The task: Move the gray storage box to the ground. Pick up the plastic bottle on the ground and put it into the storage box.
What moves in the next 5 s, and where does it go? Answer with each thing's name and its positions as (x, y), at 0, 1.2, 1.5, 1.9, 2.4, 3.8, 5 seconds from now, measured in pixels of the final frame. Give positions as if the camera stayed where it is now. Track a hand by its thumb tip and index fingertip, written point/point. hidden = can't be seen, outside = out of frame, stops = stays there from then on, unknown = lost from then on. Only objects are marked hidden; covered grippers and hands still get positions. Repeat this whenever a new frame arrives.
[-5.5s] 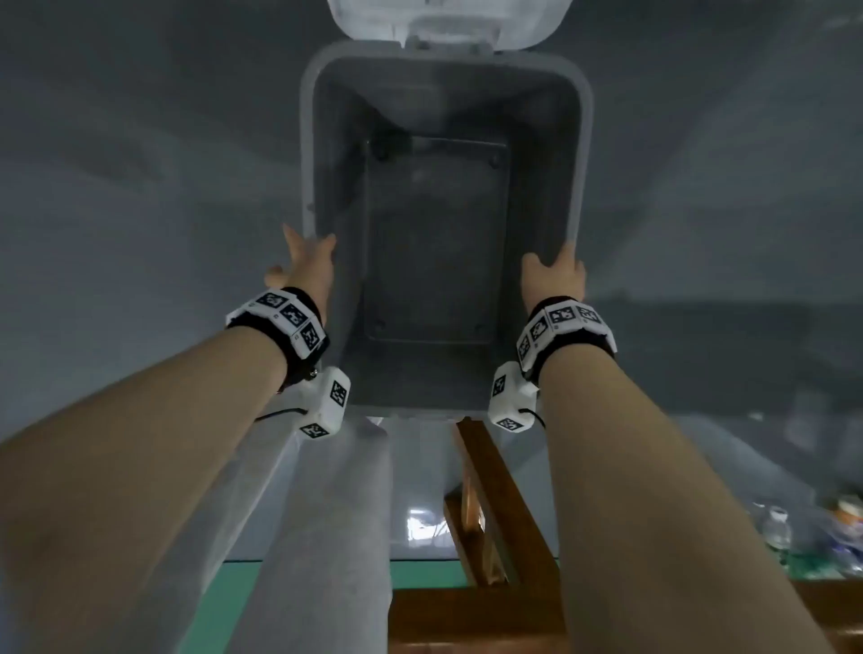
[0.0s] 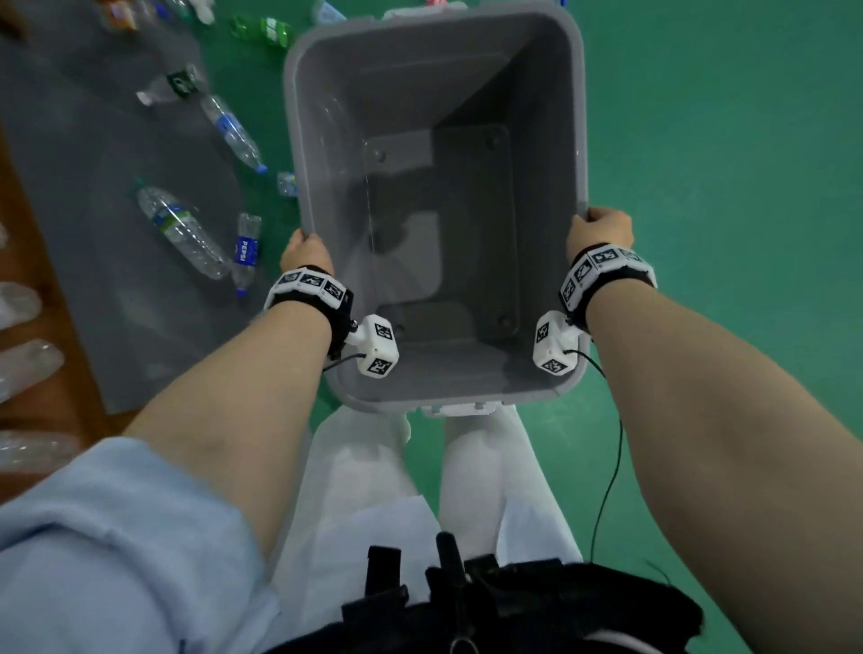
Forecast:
gray storage box: (438, 209) (493, 153) (501, 154) (504, 188) stops
small red-capped cola bottle: hidden hidden hidden (301, 326) (301, 326) (313, 296) (495, 203)
small green soda bottle with yellow cap: hidden (374, 323) (374, 323) (374, 323) (374, 323) (358, 291) (498, 242)
left hand: (313, 246)/(308, 236) (432, 171)/(409, 169) (437, 180)/(417, 178) (409, 251)/(410, 255) (319, 304)/(323, 305) (327, 306)/(306, 301) (497, 218)/(482, 202)
right hand: (577, 218)/(577, 212) (564, 157)/(566, 163) (556, 168)/(572, 163) (470, 198)/(467, 191) (363, 267)/(360, 264) (342, 295)/(364, 285) (502, 218)/(505, 244)

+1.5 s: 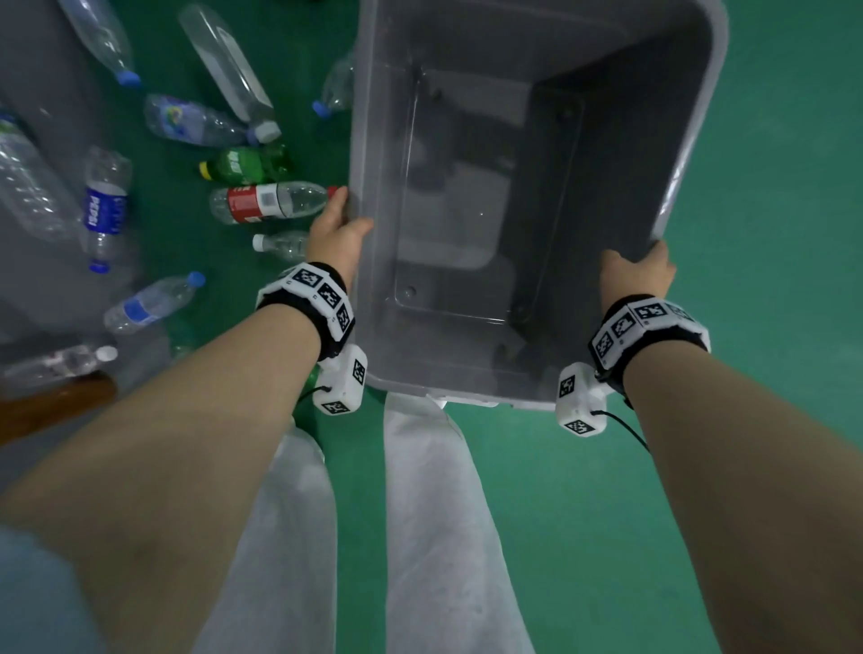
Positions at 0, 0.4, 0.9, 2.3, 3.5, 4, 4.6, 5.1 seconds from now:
gray storage box: (519, 189) (505, 252) stops
small red-capped cola bottle: hidden (178, 340) (178, 340) (163, 334) (485, 267) (475, 272) (476, 273) (463, 273)
small green soda bottle with yellow cap: (282, 362) (282, 362) (282, 362) (246, 333) (479, 317) (492, 304) (485, 301) (482, 304)
left hand: (374, 223)/(349, 198) (307, 327)/(314, 324) (159, 359)/(166, 361) (182, 356)/(158, 333) (481, 297)/(467, 254) (469, 290)/(464, 258) (475, 278)/(464, 264) (445, 283)/(443, 282)
right hand: (608, 253)/(642, 244) (422, 282)/(425, 258) (225, 332)/(227, 319) (205, 348)/(253, 330) (488, 301)/(485, 330) (498, 269)/(483, 280) (471, 312)/(475, 309) (462, 300)/(449, 300)

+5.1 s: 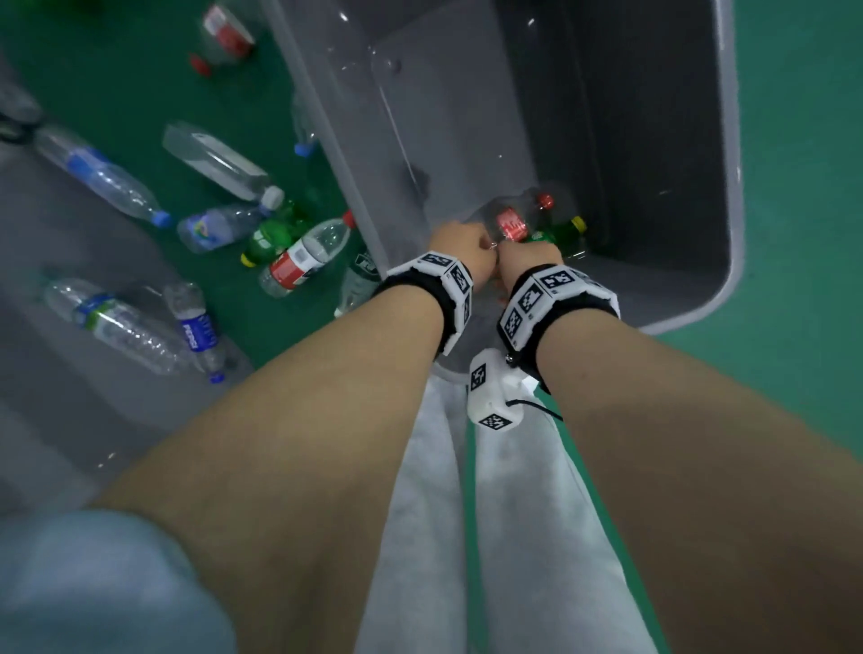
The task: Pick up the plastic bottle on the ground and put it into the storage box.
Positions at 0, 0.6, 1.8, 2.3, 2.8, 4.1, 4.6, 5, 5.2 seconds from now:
water bottle with red cap and red-white label: (306, 255) (306, 255) (339, 242) (324, 243) (277, 255) (556, 135) (531, 164) (513, 189) (514, 187)
clear bottle with dark green label: (360, 276) (360, 276) (364, 254) (352, 263) (313, 290) (584, 237) (547, 225) (546, 225) (546, 233)
left hand: (484, 244)/(483, 244) (337, 318)/(343, 314) (309, 298)/(294, 262) (307, 287)/(290, 253) (270, 320)/(241, 273) (542, 192)/(533, 132) (513, 195)/(513, 155) (504, 205)/(500, 175) (503, 210)/(501, 174)
right hand: (511, 252)/(497, 260) (368, 305)/(364, 313) (330, 258)/(372, 264) (323, 275)/(362, 269) (268, 313)/(325, 297) (556, 221)/(579, 253) (524, 206)/(544, 237) (534, 211)/(550, 245) (531, 214)/(547, 255)

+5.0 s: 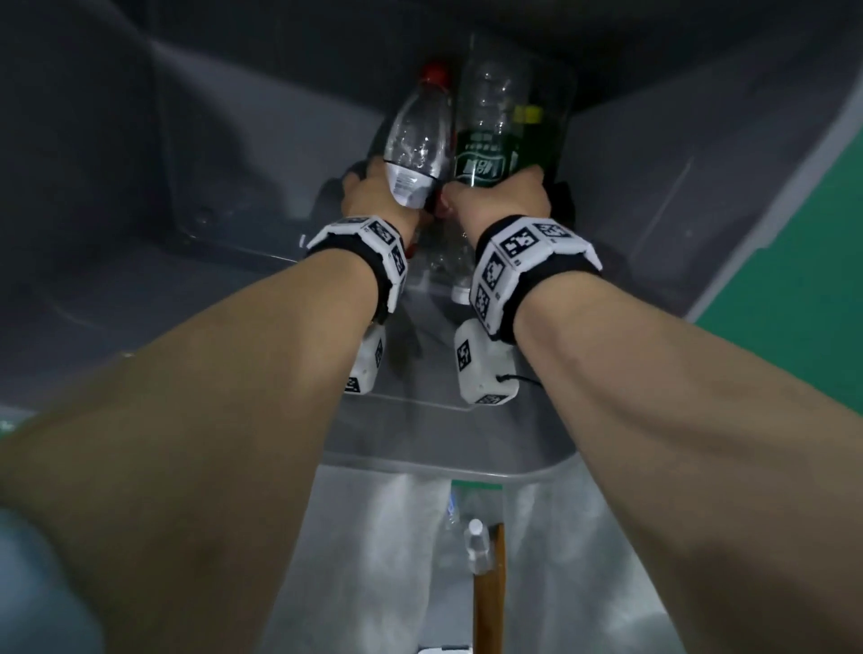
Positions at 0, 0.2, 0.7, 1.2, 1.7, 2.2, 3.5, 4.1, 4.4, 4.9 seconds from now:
square clear bottle with white cap: (225, 412) (225, 412) (225, 412) (225, 412) (225, 412) (225, 412) (182, 442) (71, 485) (36, 455) (174, 154)
tall water bottle with blue label and cap: (197, 329) (197, 329) (197, 329) (197, 329) (197, 329) (197, 329) (174, 381) (122, 465) (148, 403) (423, 202)
left hand: (422, 199)/(387, 171) (425, 205)/(386, 170) (406, 204)/(400, 191) (378, 263)/(392, 252) (312, 465)/(338, 446) (231, 518)/(255, 504) (189, 455)/(193, 465) (80, 559)/(75, 537) (35, 581)/(7, 543) (180, 241)/(114, 223)
right hand: (450, 180)/(513, 176) (452, 185)/(521, 189) (473, 197)/(531, 171) (459, 270)/(454, 243) (344, 464)/(330, 489) (225, 479)/(217, 494) (191, 444)/(200, 393) (117, 597)/(157, 483) (112, 590)/(198, 443) (377, 332)/(448, 274)

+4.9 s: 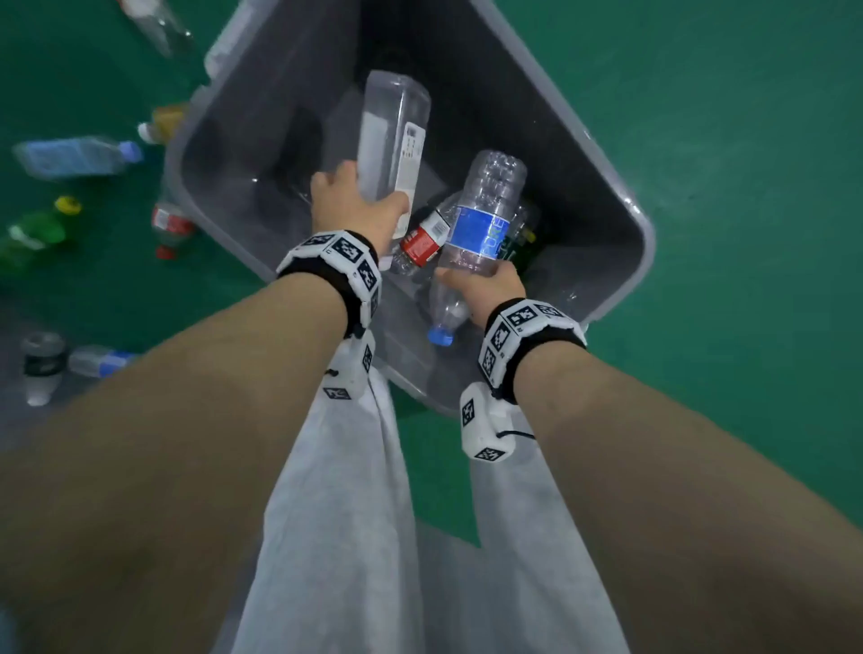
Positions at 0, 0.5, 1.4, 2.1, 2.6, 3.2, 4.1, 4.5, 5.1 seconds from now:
square clear bottle with white cap: (390, 159) (401, 150) (403, 177) (390, 175) stops
tall water bottle with blue label and cap: (477, 236) (445, 201) (428, 203) (424, 192) stops
left hand: (401, 194)/(359, 171) (396, 184)/(373, 162) (396, 203)/(384, 194) (382, 189)/(386, 203) (253, 181)/(269, 198) (142, 366)/(164, 374) (225, 468)/(242, 468) (230, 422)/(243, 420) (251, 381)/(225, 365)
right hand: (444, 271)/(477, 268) (411, 215)/(425, 227) (402, 224)/(408, 237) (402, 230)/(404, 242) (307, 240)/(309, 242) (188, 301)/(175, 315) (267, 365)/(265, 375) (272, 381)/(268, 391) (243, 358)/(281, 357)

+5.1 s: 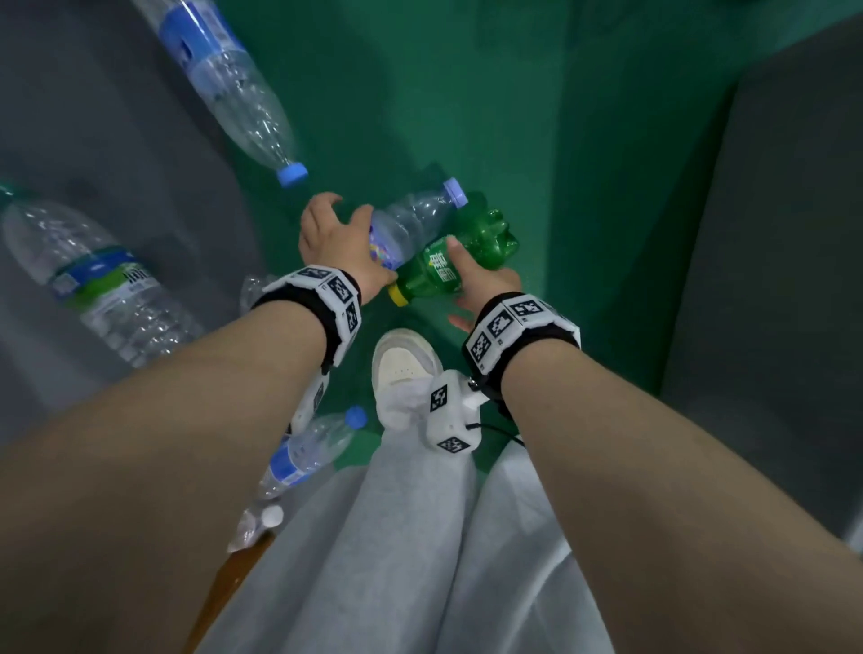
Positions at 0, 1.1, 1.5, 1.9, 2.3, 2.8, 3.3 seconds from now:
small bottle with purple cap and colorful label: (409, 225) (557, 232) outside outside outside (817, 293) outside
small green soda bottle with yellow cap: (456, 253) (667, 353) outside outside outside (841, 352) outside
left hand: (391, 269)/(367, 213) (623, 373)/(552, 242) outside outside outside outside/(855, 293) outside
right hand: (438, 235)/(457, 274) (725, 327)/(709, 349) outside outside outside outside/(835, 369) outside

